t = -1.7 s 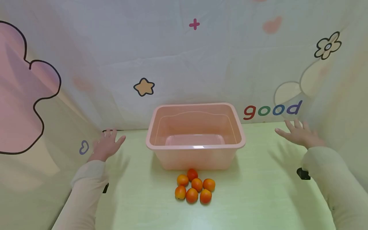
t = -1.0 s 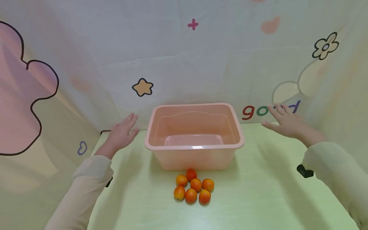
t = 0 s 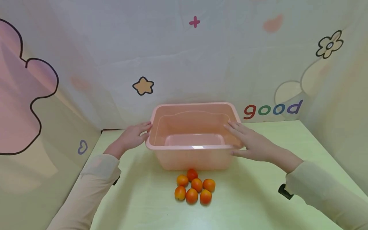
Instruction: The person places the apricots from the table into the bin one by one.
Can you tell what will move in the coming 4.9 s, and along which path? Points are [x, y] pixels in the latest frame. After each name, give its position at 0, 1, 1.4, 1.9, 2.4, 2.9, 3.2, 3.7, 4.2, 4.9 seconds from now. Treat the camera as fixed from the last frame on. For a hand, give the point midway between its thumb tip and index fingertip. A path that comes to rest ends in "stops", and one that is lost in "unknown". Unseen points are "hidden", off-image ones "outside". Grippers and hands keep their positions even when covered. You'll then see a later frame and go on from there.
orange apricot: [209, 185] [209, 185] [209, 184] [209, 185] [211, 184] [210, 173] [205, 160] [200, 131] [197, 117] [201, 114]
right hand: [225, 137] [212, 177] [209, 178] [209, 181] [211, 181] [210, 172] [206, 160] [203, 134] [201, 120] [204, 118]

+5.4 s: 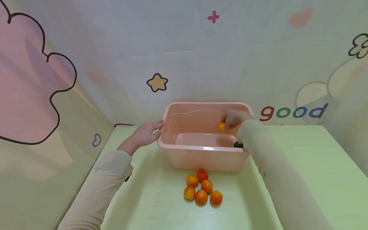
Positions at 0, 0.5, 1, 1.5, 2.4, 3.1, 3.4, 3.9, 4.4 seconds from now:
orange apricot: [223, 127] [238, 150] stops
red-orange apricot: [216, 198] [216, 198] [216, 198] [216, 198] [216, 198] [216, 198] [217, 197] [217, 197] [218, 189]
right hand: [225, 127] [222, 125] [222, 118] [223, 123] [217, 176] [213, 191] [216, 193] [216, 192] [220, 187]

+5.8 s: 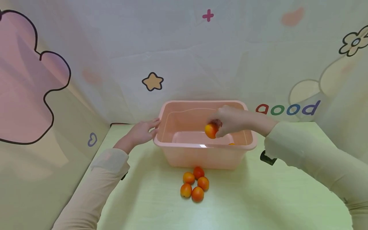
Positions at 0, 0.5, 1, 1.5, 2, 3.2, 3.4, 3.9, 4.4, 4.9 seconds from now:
red-orange apricot: [212, 130] [213, 116] [213, 113] [213, 119] hidden hidden hidden hidden hidden hidden
right hand: [214, 131] [214, 119] [214, 115] [217, 118] [218, 121] [206, 137] [205, 149] [202, 176] [195, 187] [193, 193]

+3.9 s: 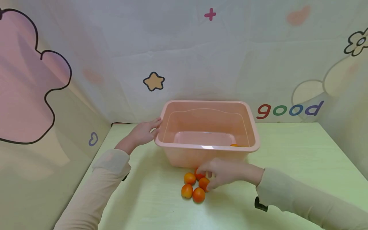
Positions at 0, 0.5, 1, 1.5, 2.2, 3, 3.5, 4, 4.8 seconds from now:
red-orange apricot: [198, 195] [198, 195] [196, 199] [197, 200] [201, 180] [209, 127] [212, 120] [214, 120] [215, 134]
right hand: [203, 177] [196, 189] [195, 194] [196, 194] [200, 178] [208, 130] [211, 120] [213, 121] [212, 132]

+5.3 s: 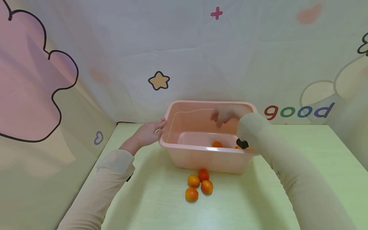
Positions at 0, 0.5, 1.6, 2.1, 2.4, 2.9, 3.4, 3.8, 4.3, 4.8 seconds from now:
orange apricot: [207, 187] [207, 187] [207, 187] [208, 187] [207, 193] [206, 198] [208, 192] [208, 179] [212, 153] [214, 129]
right hand: [214, 123] [214, 122] [209, 171] [209, 184] [202, 184] [205, 193] [207, 188] [209, 175] [211, 151] [214, 131]

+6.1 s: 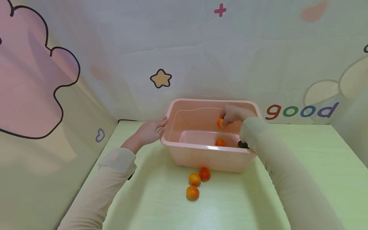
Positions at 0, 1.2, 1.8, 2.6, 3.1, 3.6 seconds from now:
orange apricot: [221, 123] [190, 135] stops
deep red apricot: [205, 174] [205, 174] [205, 174] [205, 174] [205, 176] [205, 182]
right hand: [222, 125] [218, 120] [215, 126] [209, 174] [204, 153] [204, 178]

